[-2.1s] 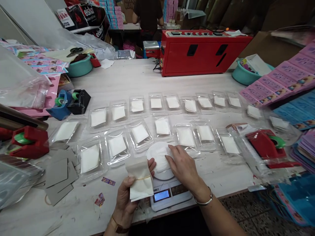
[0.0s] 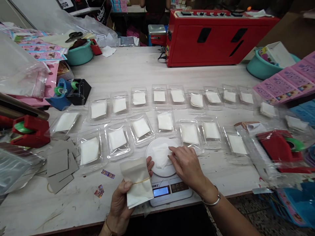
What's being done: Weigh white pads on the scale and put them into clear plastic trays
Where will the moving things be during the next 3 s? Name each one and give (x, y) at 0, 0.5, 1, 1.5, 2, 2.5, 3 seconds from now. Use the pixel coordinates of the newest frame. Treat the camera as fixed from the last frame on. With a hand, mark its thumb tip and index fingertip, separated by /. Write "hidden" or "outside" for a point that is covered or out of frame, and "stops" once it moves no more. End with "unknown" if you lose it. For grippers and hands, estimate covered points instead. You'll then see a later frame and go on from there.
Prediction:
rubber-banded stack of white pads: (137, 183) (139, 176) (164, 217) outside outside outside outside
left hand: (128, 182)/(144, 155) (130, 177)/(143, 155) (160, 215)/(168, 191) outside/(183, 207) outside/(184, 215) outside/(182, 212) outside/(181, 207)
right hand: (171, 155)/(168, 150) (174, 155)/(171, 150) (173, 206)/(169, 182) (189, 227)/(185, 229) (199, 226)/(191, 235) outside outside

